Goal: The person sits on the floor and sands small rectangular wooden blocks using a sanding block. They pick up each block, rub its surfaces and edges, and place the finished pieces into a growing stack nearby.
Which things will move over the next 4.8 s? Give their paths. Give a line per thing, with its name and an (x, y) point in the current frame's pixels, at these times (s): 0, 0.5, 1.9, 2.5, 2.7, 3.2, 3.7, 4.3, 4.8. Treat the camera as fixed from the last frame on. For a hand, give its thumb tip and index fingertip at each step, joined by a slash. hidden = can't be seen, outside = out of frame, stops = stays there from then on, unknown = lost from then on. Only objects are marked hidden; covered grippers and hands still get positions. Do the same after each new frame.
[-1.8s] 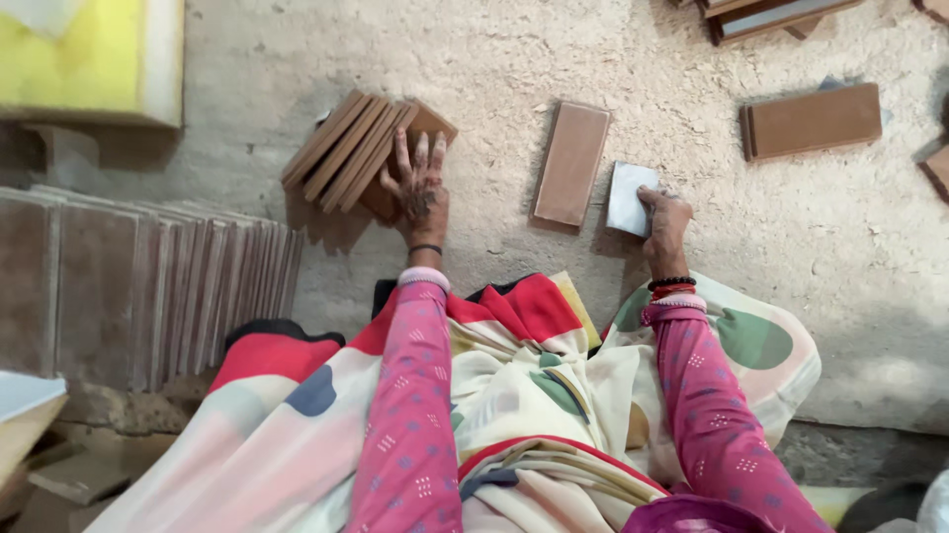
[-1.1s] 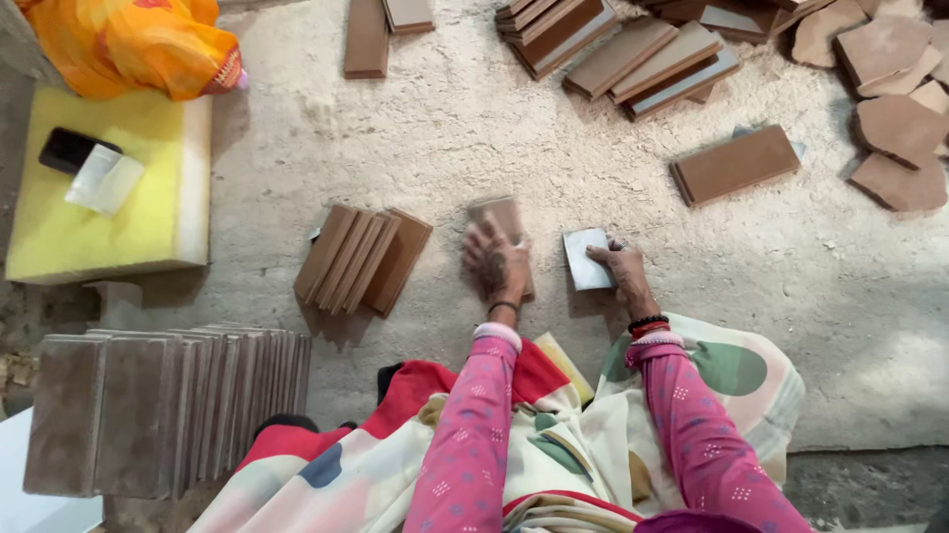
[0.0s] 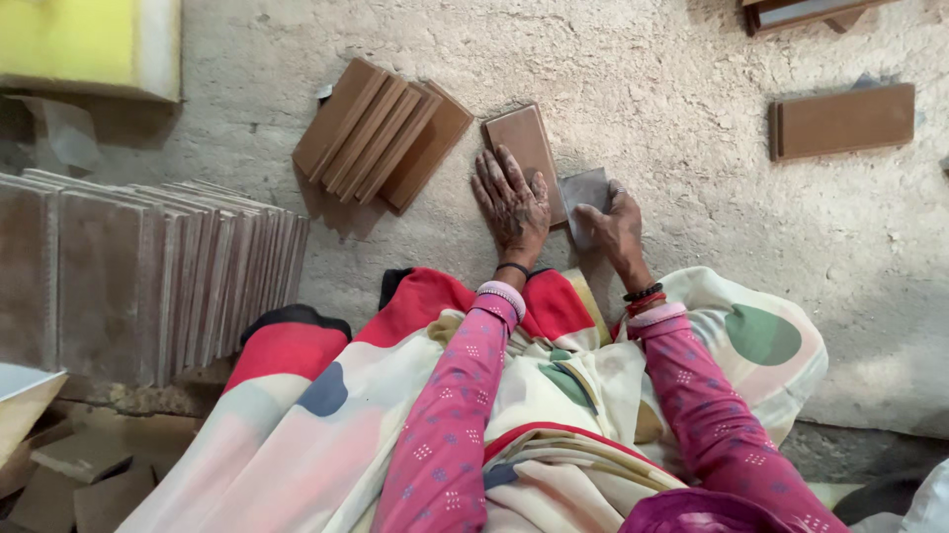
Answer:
brown rectangular block: (526, 166) (539, 167) (535, 151) (517, 190) (522, 197) (524, 199) (526, 196) (525, 195) (522, 163)
flat grey sanding pad: (587, 206) (563, 95) (623, 203) (601, 200) (605, 202) (599, 181) (580, 146) (580, 143) (641, 197)
left hand: (538, 174)/(500, 148) (551, 174)/(519, 142) (567, 173)/(529, 119) (551, 216)/(526, 150) (561, 221)/(534, 156) (567, 216)/(539, 154) (566, 215)/(540, 154) (566, 214)/(538, 152) (548, 197)/(573, 150)
right hand: (580, 205)/(597, 192) (552, 93)/(574, 80) (612, 194)/(627, 184) (591, 190)/(615, 176) (591, 194)/(616, 173) (587, 174)/(605, 171) (573, 142)/(590, 137) (569, 143)/(584, 142) (634, 180)/(641, 183)

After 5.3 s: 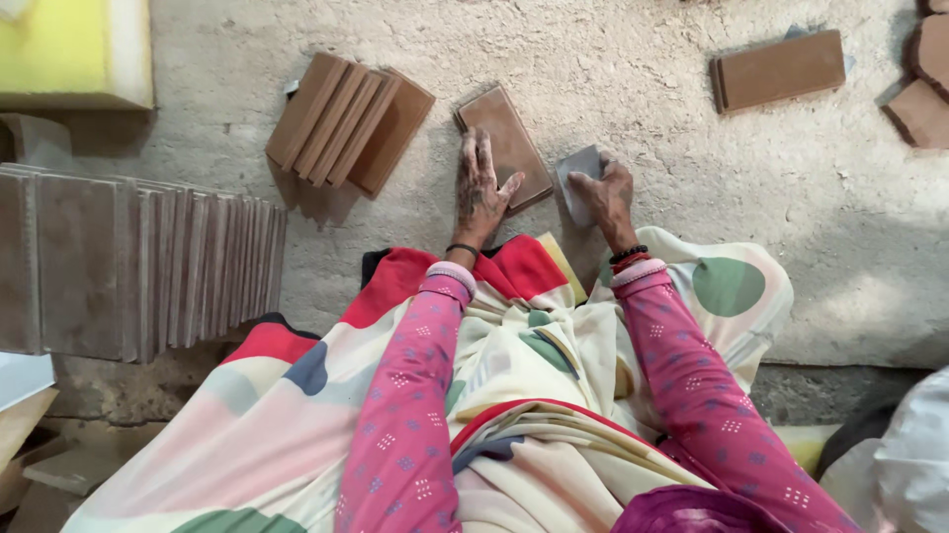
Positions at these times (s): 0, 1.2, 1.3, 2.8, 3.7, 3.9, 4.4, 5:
brown rectangular block: (504, 148) (515, 156) (516, 158) (496, 176) (505, 197) stops
flat grey sanding pad: (581, 184) (585, 201) (586, 200) (589, 177) (588, 193) (561, 142) (581, 176) (587, 189)
left hand: (521, 173)/(482, 129) (541, 164)/(502, 131) (543, 166)/(504, 132) (507, 198)/(504, 145) (546, 217)/(513, 157) stops
right hand: (571, 177)/(587, 168) (574, 192)/(585, 186) (574, 188)/(586, 185) (576, 166)/(592, 161) (577, 184)/(596, 184) (552, 142)/(571, 138) (566, 167)/(580, 160) (575, 175)/(594, 180)

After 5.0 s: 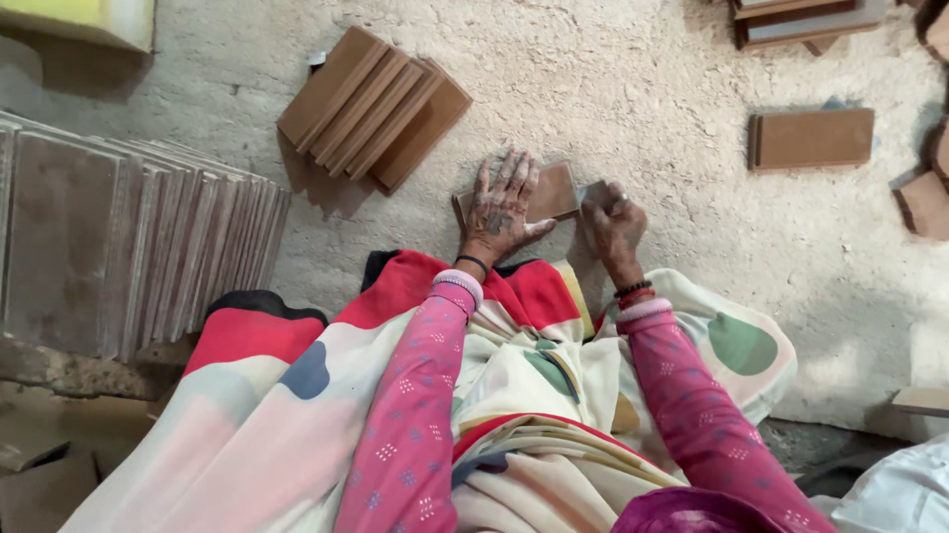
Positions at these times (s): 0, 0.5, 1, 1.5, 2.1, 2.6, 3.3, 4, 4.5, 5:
brown rectangular block: (516, 201) (514, 191) (506, 178) (549, 152) (510, 163) (531, 151) (518, 153) (517, 144) (529, 146) (532, 146)
flat grey sanding pad: (593, 209) (594, 202) (574, 211) (598, 134) (549, 159) (581, 134) (548, 138) (576, 161) (591, 155) (603, 151)
left hand: (553, 225)/(534, 162) (553, 212)/(532, 148) (544, 177)/(524, 126) (544, 172)/(537, 152) (534, 163)/(534, 158) (525, 174)/(530, 155) (529, 167)/(526, 153) (525, 166)/(512, 161) (532, 173)/(527, 156) (535, 169)/(531, 148)
right hand: (585, 193)/(601, 200) (577, 188)/(594, 173) (587, 205)/(591, 182) (603, 163)/(609, 118) (581, 168)/(559, 129) (593, 163)/(568, 122) (568, 168)/(553, 139) (594, 157)/(576, 145) (573, 160)/(566, 152) (557, 159)/(559, 154)

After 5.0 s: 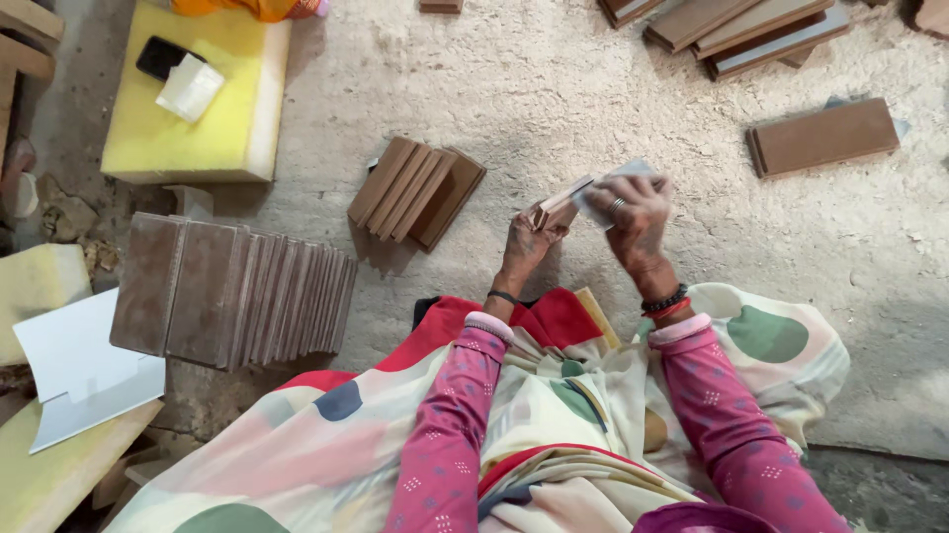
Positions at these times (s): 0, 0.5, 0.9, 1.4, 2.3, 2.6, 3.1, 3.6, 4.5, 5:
brown rectangular block: (562, 204) (552, 203) (550, 206) (545, 206) (568, 215) (552, 224) (521, 223) (555, 202) (550, 219) (549, 221)
flat grey sanding pad: (614, 191) (579, 207) (577, 208) (595, 198) (614, 198) (563, 230) (622, 206) (602, 189) (583, 181) (586, 183)
left hand: (569, 224)/(562, 206) (563, 220)/(561, 203) (564, 215)/(564, 203) (554, 225)/(548, 224) (565, 232)/(559, 209) (562, 233)/(560, 210) (516, 223)/(508, 195) (546, 222)/(527, 209) (542, 241)/(533, 225) (537, 245)/(534, 224)
right hand: (574, 205)/(574, 201) (560, 219)/(559, 210) (564, 219)/(559, 210) (600, 192)/(595, 188) (590, 187)/(603, 196) (560, 209)/(568, 215) (625, 211)/(629, 202) (620, 211)/(610, 179) (603, 197)/(591, 160) (593, 196)/(590, 159)

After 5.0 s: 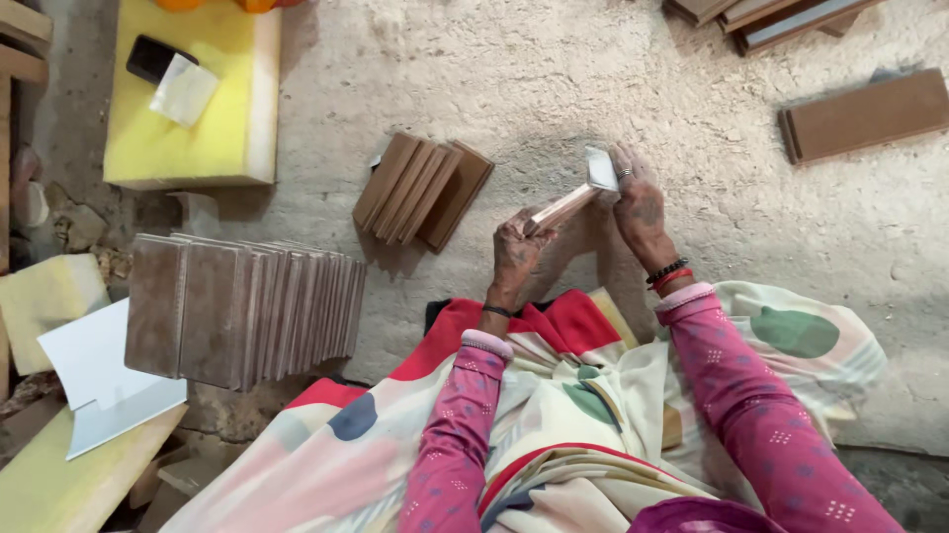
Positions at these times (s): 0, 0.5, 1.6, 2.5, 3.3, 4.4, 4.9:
flat grey sanding pad: (601, 169) (595, 169) (567, 185) (625, 176) (557, 220) (534, 230) (530, 231)
left hand: (550, 234)/(546, 211) (550, 232)/(541, 211) (549, 228)/(544, 208) (539, 224)/(507, 212) (549, 224)/(539, 206) (540, 224)/(536, 216) (535, 226)/(531, 216)
right hand: (608, 182)/(604, 143) (613, 188)/(602, 147) (589, 202)/(584, 167) (639, 171)/(635, 171) (557, 213)/(557, 211) (547, 223)/(545, 216) (551, 235)/(546, 218)

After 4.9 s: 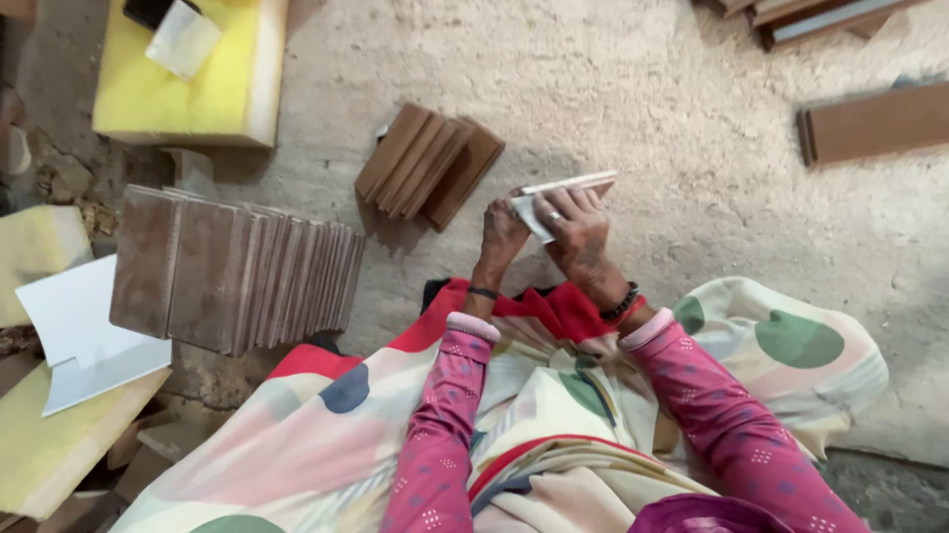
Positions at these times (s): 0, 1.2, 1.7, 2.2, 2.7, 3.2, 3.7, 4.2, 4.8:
brown rectangular block: (566, 192) (553, 203) (553, 200) (538, 204) (547, 211) (567, 193) (555, 192) (540, 204) (548, 193)
flat grey sanding pad: (534, 216) (583, 190) (607, 186) (627, 171) (602, 184) (589, 166) (571, 165) (545, 191) (570, 165)
left hand: (538, 212)/(535, 202) (548, 221)/(531, 189) (541, 223)/(528, 197) (515, 235)/(512, 209) (533, 229)/(525, 204) (572, 208)/(572, 184) (566, 206)/(555, 185) (556, 204)/(550, 185) (552, 207)/(548, 189)
right hand: (554, 222)/(551, 204) (570, 178)/(573, 180) (594, 177)/(597, 179) (628, 163)/(632, 172) (626, 177)/(622, 177) (622, 185)/(592, 157) (598, 180)/(568, 150) (586, 194)/(554, 166) (592, 185)/(574, 160)

